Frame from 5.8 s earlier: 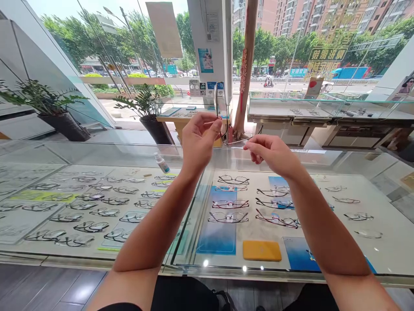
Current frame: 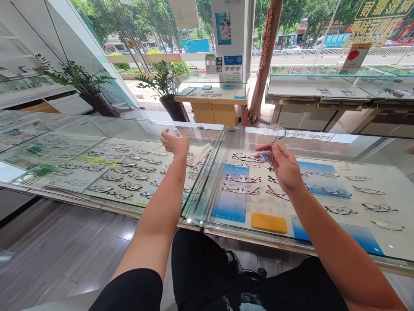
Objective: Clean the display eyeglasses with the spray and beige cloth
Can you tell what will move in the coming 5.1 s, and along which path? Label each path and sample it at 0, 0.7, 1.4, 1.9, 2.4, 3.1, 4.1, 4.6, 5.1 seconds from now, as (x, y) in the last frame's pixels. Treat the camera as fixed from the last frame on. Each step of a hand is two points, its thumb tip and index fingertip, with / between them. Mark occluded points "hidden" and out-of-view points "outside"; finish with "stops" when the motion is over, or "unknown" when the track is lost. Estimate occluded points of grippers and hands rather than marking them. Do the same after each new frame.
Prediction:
beige cleaning cloth: (201, 155) (202, 150) (199, 149) (241, 159) (244, 158) (248, 157) (241, 155) (256, 161) (263, 166)
left hand: (184, 134)/(172, 126) (199, 158)/(194, 155) (204, 140)/(199, 143) (246, 149)/(239, 147) (248, 157)/(245, 152) (242, 144)/(242, 149) (243, 137)/(234, 143) (260, 152)/(249, 155) (266, 161)/(262, 162)

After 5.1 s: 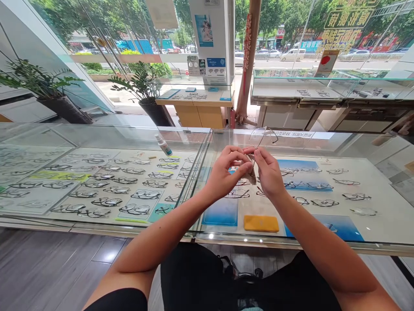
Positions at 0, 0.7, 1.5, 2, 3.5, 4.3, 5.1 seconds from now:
beige cleaning cloth: (250, 171) (245, 170) (244, 170) (245, 171) (243, 170) (242, 166) (242, 170)
left hand: (252, 165)/(249, 166) (253, 164)/(247, 155) (253, 165)/(251, 153) (255, 166)/(254, 163) (257, 174)/(253, 171) (257, 170)/(252, 165) (251, 160)/(248, 169)

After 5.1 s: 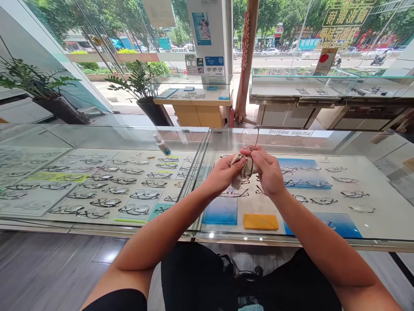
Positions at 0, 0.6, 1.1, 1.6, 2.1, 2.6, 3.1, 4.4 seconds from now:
beige cleaning cloth: (241, 169) (246, 164) (246, 164) (242, 168) (242, 169) (243, 165) (244, 168) (235, 156)
left hand: (250, 159)/(246, 168) (256, 176)/(254, 163) (255, 170)/(254, 160) (255, 165)/(251, 162) (255, 168)/(251, 167) (252, 161)/(249, 157) (245, 155)/(246, 165) (232, 145)/(234, 150)

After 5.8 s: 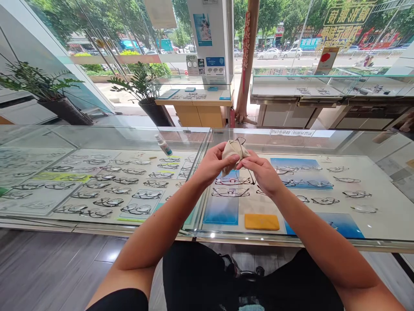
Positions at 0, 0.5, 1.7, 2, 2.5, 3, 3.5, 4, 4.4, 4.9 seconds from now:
thin metal-framed eyeglasses: (238, 162) (239, 162) (238, 162) (237, 161) (235, 162) (255, 150) (265, 146) (265, 121) (256, 121) (253, 97)
beige cleaning cloth: (233, 154) (236, 153) (233, 159) (235, 156) (231, 160) (202, 146) (194, 160) hidden hidden hidden
left hand: (242, 157)/(238, 153) (245, 158)/(240, 154) (232, 153)/(233, 157) (243, 163)/(238, 156) (228, 143)/(228, 158) (196, 123)/(196, 136) (196, 150)/(193, 149) (253, 143)/(244, 88) (257, 141)/(254, 108) (243, 117)/(226, 85)
right hand: (240, 160)/(237, 168) (242, 161)/(240, 169) (243, 163)/(243, 175) (240, 165)/(239, 178) (238, 166)/(235, 178) (258, 149)/(255, 160) (267, 145)/(263, 155) (270, 123)/(269, 141) (271, 121)/(275, 144) (267, 116)/(276, 80)

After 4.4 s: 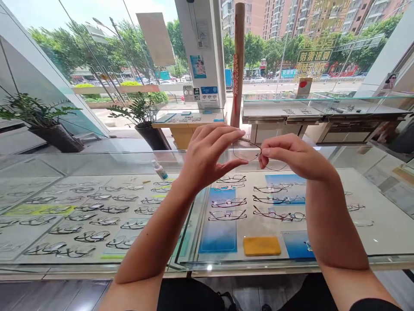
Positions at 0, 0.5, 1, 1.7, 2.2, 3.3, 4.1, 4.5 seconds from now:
thin metal-framed eyeglasses: (247, 150) (243, 131) (239, 128) (237, 131) (238, 129) stops
left hand: (249, 166)/(244, 139) (236, 147)/(221, 122) (232, 140)/(218, 119) (227, 135)/(214, 116) (227, 136)/(213, 116) (227, 136)/(210, 117) (228, 133)/(212, 121) (228, 134)/(212, 122)
right hand: (259, 151)/(264, 169) (255, 146)/(260, 118) (251, 140)/(259, 116) (251, 134)/(259, 120) (249, 138)/(261, 113) (249, 135)/(259, 115) (252, 134)/(266, 112) (252, 132)/(266, 113)

